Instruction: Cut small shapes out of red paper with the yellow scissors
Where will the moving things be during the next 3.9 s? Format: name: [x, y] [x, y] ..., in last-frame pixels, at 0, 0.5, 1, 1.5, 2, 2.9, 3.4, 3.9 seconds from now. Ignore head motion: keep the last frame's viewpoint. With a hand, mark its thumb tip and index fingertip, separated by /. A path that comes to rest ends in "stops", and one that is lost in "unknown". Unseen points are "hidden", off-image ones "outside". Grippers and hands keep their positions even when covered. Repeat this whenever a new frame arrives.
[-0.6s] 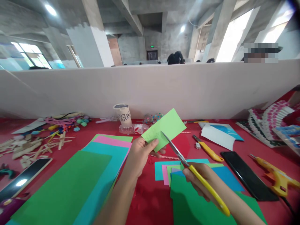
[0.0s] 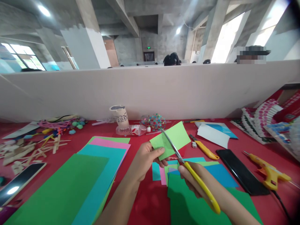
yellow-handled scissors: [187, 165] [199, 151] [203, 149] [206, 151] [199, 152] [189, 161] [194, 155] [187, 166]
light green paper with pencil marks: [169, 141] [163, 143] [178, 159] [183, 163] [145, 140] [149, 143] [173, 188] [172, 185]
left hand: [168, 149]/[169, 157] [167, 146]/[166, 147] [179, 161]/[177, 165] [190, 158]/[193, 161] [150, 136]/[150, 139] [153, 138]/[155, 141] [176, 189]/[178, 184] [173, 187]/[175, 179]
right hand: [176, 168]/[184, 180] [189, 148]/[190, 162] [187, 153]/[190, 157] [190, 156]/[197, 165] [188, 154]/[190, 166] [178, 162]/[185, 174] [189, 157]/[194, 162] [191, 169]/[190, 163]

